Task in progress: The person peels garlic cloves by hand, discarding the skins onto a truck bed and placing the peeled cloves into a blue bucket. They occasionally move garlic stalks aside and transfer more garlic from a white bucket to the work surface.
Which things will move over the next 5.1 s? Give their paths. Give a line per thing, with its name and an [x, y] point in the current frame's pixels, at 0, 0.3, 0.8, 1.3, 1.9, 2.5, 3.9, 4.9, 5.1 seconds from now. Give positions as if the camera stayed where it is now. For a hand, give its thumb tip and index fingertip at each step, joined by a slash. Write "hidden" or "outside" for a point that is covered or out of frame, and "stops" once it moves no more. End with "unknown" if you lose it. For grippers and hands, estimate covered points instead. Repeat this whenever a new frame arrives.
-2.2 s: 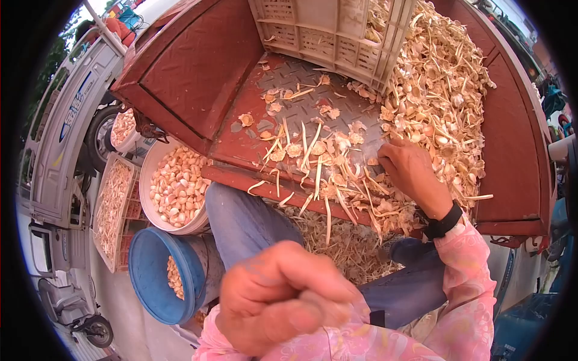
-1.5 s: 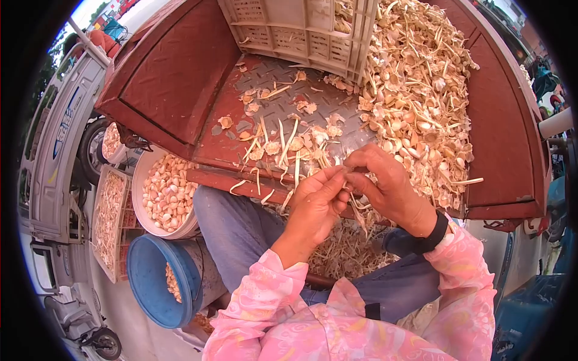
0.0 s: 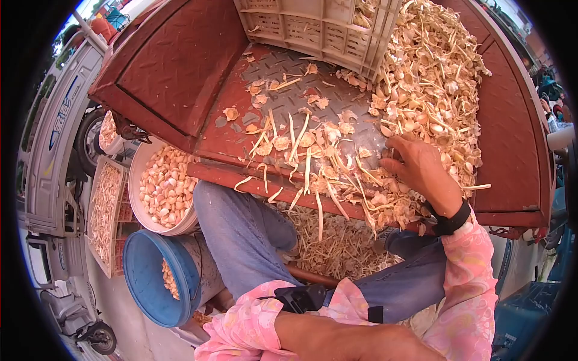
pale slender garlic clove: hidden hidden hidden hidden [412, 174] [393, 177] [397, 178] [384, 191] [374, 186]
tan garlic clove: hidden hidden hidden hidden hidden hidden hidden [393, 169] [386, 180]
left hand: outside outside [269, 227]/[301, 221] [168, 330]/[167, 330] [400, 200]/[407, 187] [385, 181]/[390, 170] [397, 173]/[394, 164] [384, 169]/[391, 163] [377, 164]/[385, 157]
right hand: [388, 161]/[395, 150] [386, 156]/[387, 142] [336, 241]/[327, 215] [350, 224]/[345, 218] [433, 164]/[434, 157] [415, 185]/[416, 174] [408, 175]/[408, 168] [404, 174]/[408, 172] [398, 184]/[403, 179]

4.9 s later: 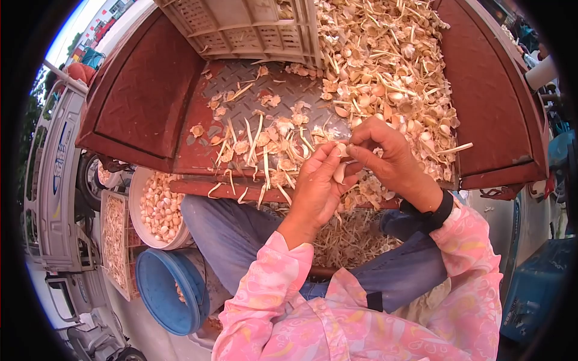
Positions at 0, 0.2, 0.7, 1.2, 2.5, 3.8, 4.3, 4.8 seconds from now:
pale slender garlic clove: [340, 172] [330, 169] [337, 177] [345, 186] [297, 214] hidden hidden hidden
tan garlic clove: [341, 149] [339, 161] [355, 160] [346, 175] [302, 197] hidden hidden [152, 216]
left hand: [334, 151]/[342, 143] [327, 147]/[336, 138] [351, 162]/[353, 156] [335, 179]/[341, 168] [289, 194]/[299, 174] outside outside [142, 202]/[142, 194]
right hand: [352, 151]/[357, 147] [351, 162]/[356, 156] [355, 149]/[364, 151] [366, 142]/[367, 138] [327, 197]/[323, 184] [342, 123]/[342, 114] [323, 137]/[322, 129] [316, 153]/[314, 149]

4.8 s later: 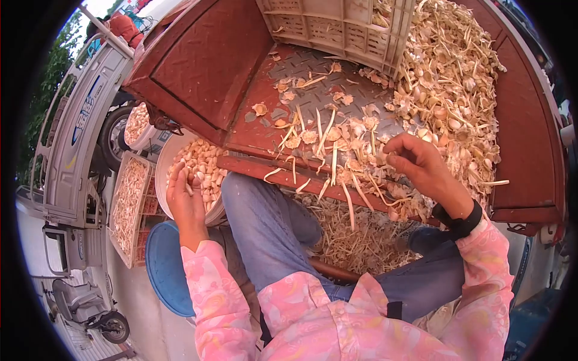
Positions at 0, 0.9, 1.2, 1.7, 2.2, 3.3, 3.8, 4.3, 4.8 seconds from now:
slender cream garlic clove: hidden hidden hidden [397, 150] [268, 175] [373, 169] hidden hidden hidden
cream garlic clove: hidden hidden hidden hidden hidden [379, 167] [381, 161] [286, 193] hidden
left hand: [180, 171]/[181, 162] [298, 161]/[301, 146] [208, 156]/[205, 145] [396, 145]/[399, 141] [254, 167]/[268, 155] [368, 145]/[387, 151] [396, 156]/[393, 145] [273, 186]/[287, 172] [233, 200]/[233, 187]
right hand: [391, 160]/[389, 156] [391, 181]/[399, 186] [431, 129]/[432, 124] [404, 147]/[404, 145] [433, 133]/[431, 133] [407, 133]/[404, 124] [399, 157]/[401, 133] [423, 138]/[422, 135] [392, 148]/[395, 145]

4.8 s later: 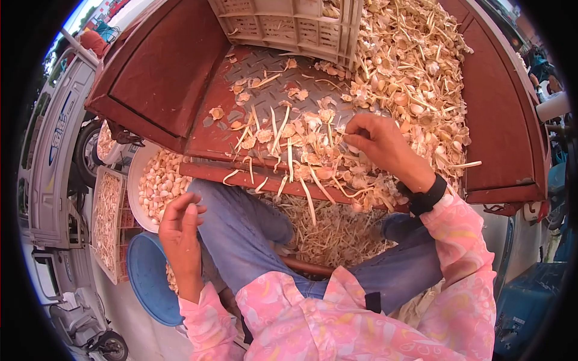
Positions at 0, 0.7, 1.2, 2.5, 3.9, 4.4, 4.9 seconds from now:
plump garlic clove: hidden hidden [359, 156] [376, 169] [367, 149] [354, 157] hidden
left hand: [192, 206]/[192, 193] [334, 168]/[343, 158] [152, 179]/[147, 169] [372, 180]/[375, 158] [372, 152]/[371, 147] [344, 146]/[359, 156] [124, 166]/[134, 161]
right hand: [348, 139]/[351, 136] [356, 135]/[356, 142] [371, 159]/[370, 149] [394, 133]/[393, 128] [383, 162]/[384, 153] [391, 151]/[392, 148] [380, 160]/[380, 149]

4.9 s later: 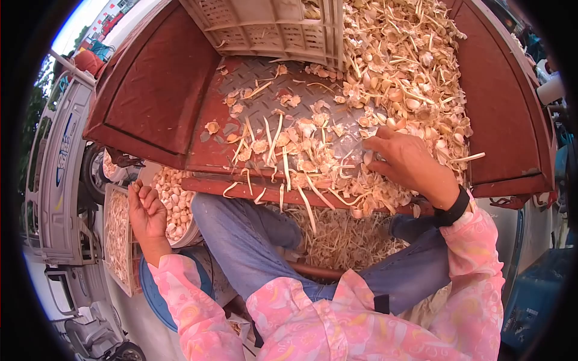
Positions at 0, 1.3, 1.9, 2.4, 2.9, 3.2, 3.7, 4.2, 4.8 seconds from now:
pointed white garlic clove: hidden hidden hidden [371, 148] [416, 328] [411, 299] [398, 254] [385, 217] [343, 193]
left hand: [128, 186]/[137, 181] [155, 266]/[159, 268] [346, 173]/[351, 164] [373, 148]/[377, 140] [424, 335]/[437, 320] outside outside [371, 200]/[389, 198] [328, 166]/[352, 161]
right hand: [377, 162]/[376, 151] [381, 125]/[383, 122] [393, 122]/[396, 119] [373, 139]/[370, 148] [392, 120]/[394, 121] [399, 122]/[402, 123] [388, 111]/[393, 109] [390, 115]/[387, 112] [341, 199]/[338, 178]

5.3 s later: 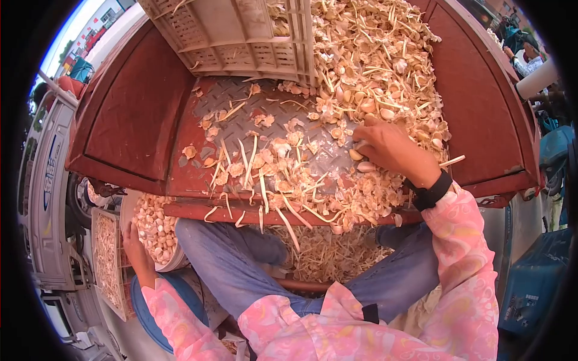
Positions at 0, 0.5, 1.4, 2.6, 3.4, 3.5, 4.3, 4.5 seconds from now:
white garlic clove: [358, 153] [337, 184] [392, 339] [372, 323] hidden hidden hidden hidden
pinkish garlic clove: [366, 167] [366, 167] [366, 167] [402, 341] hidden hidden [321, 186] [321, 193]
left hand: [129, 221]/[129, 216] [315, 184]/[330, 176] [378, 329]/[416, 307] [384, 348]/[412, 332] outside outside [305, 191]/[313, 179] [313, 193]/[321, 189]
right hand: [365, 147]/[360, 138] [344, 181]/[341, 175] [369, 149]/[366, 143] [388, 151]/[386, 140] [347, 159]/[349, 155] [346, 159]/[348, 154] [325, 181]/[319, 172] [326, 194]/[321, 185]

